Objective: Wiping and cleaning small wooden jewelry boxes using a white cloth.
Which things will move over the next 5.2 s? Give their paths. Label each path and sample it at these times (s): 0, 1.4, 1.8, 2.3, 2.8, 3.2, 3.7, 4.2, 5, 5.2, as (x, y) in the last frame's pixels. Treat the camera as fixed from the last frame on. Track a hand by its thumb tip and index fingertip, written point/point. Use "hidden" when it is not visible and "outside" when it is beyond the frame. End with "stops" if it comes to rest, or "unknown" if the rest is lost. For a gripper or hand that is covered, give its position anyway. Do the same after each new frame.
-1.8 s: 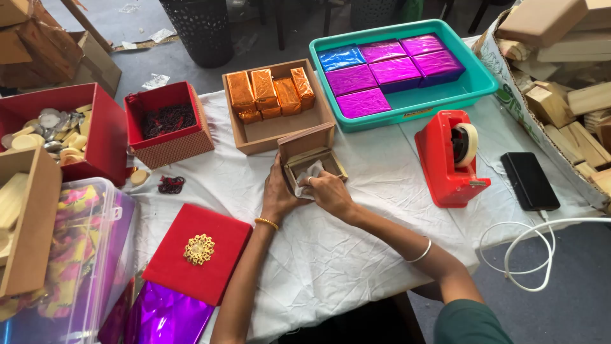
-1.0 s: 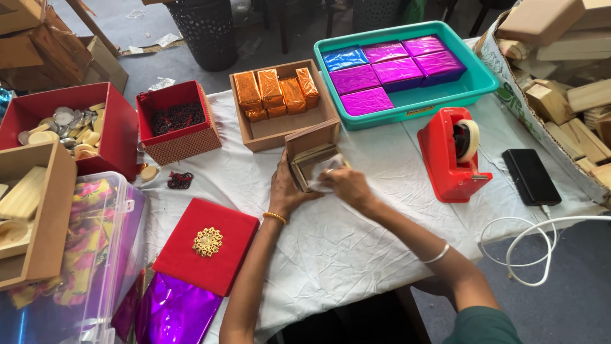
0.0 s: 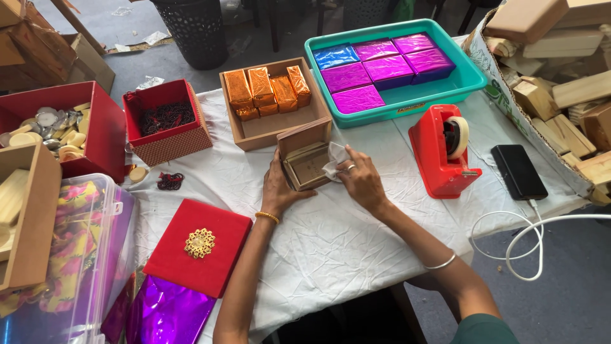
white cloth: (335, 161) (325, 147) (321, 148) (318, 154) (317, 161) (315, 157) (314, 157) (290, 157) (302, 156) (294, 159)
right hand: (338, 175)/(341, 167) (334, 151)/(334, 155) (331, 151)/(329, 150) (326, 149)/(325, 153) (324, 158)/(327, 158) (326, 157)/(327, 155) (323, 160)/(325, 154) (297, 166)/(293, 161) (312, 155)/(307, 152) (298, 165)/(297, 160)

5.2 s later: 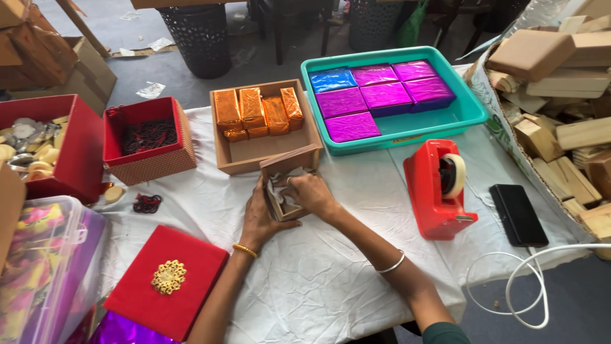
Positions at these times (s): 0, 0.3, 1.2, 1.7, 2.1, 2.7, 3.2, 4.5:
white cloth: (282, 186) (292, 180) (300, 175) (298, 178) (288, 181) (288, 180) (293, 176) (290, 174)
right hand: (285, 192)/(284, 187) (301, 182)/(297, 177) (302, 184)/(301, 186) (303, 178)/(305, 170) (293, 187)/(289, 181) (290, 190)/(284, 180) (288, 196)/(298, 190) (282, 184)/(281, 176)

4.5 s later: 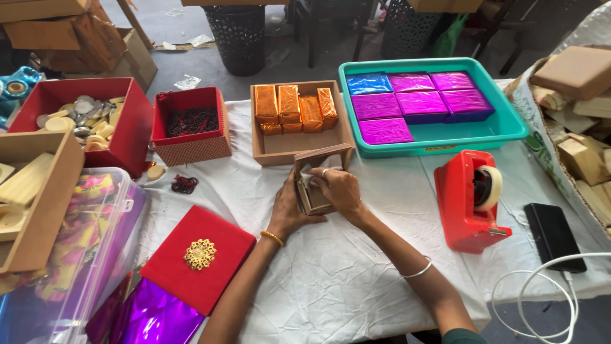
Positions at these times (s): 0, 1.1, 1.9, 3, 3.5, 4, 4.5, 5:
white cloth: (320, 169) (311, 181) (300, 193) (300, 197) (297, 184) (297, 193) stops
right hand: (311, 178)/(311, 171) (304, 200)/(301, 193) (305, 201)/(307, 195) (305, 204)/(306, 198) (299, 189)/(299, 182) (305, 200)/(303, 196) stops

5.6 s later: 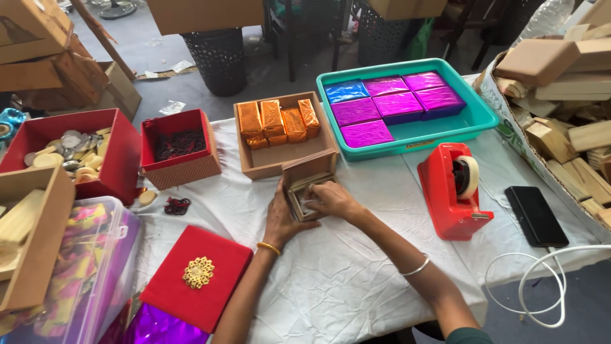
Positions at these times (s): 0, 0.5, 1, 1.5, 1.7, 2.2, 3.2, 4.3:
white cloth: (308, 198) (310, 200) (311, 197) (308, 202) (310, 200) (317, 191) (320, 196) (329, 196)
right hand: (307, 206)/(312, 196) (309, 203)/(309, 195) (308, 199)/(310, 194) (304, 199)/(306, 193) (309, 205)/(303, 196) (319, 192)/(322, 186) (317, 202)/(331, 197) (321, 201)/(326, 197)

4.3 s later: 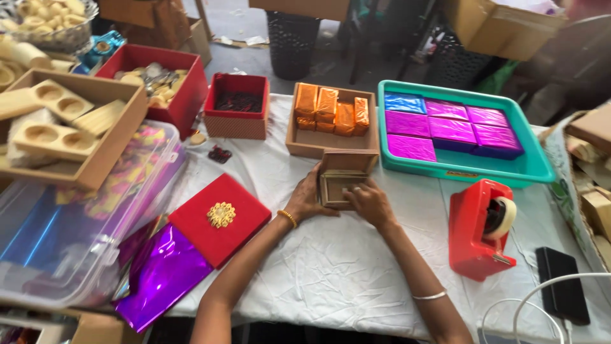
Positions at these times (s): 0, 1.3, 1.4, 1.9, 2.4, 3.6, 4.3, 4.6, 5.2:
white cloth: (351, 193) (357, 174) (344, 188) (341, 190) (340, 188) (343, 189) (341, 196) (339, 192) (339, 188)
right hand: (342, 195)/(348, 194) (349, 171)/(359, 164) (346, 188)/(352, 182) (347, 188)/(343, 182) (347, 191)/(344, 183) (335, 189)/(339, 187) (328, 199)/(349, 204) (321, 200)/(340, 203) (319, 199)/(337, 188)

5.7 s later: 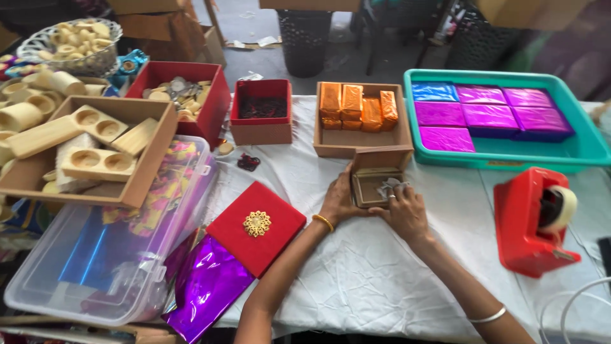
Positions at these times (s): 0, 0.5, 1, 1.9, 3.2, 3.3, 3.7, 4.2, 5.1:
white cloth: (391, 187) (379, 192) (380, 186) (382, 189) (381, 185) (387, 185) (373, 188) (388, 188) (383, 187)
left hand: (372, 215)/(349, 160) (362, 196)/(350, 163) (367, 209)/(349, 160) (374, 217)/(350, 161) (373, 215)/(349, 160) stops
right hand: (371, 210)/(391, 196) (345, 197)/(366, 198) (354, 197)/(376, 189) (370, 200)/(384, 202) (361, 194)/(376, 186) (367, 197)/(384, 191) (349, 200)/(366, 203) (365, 211)/(384, 199) (355, 199)/(375, 203)

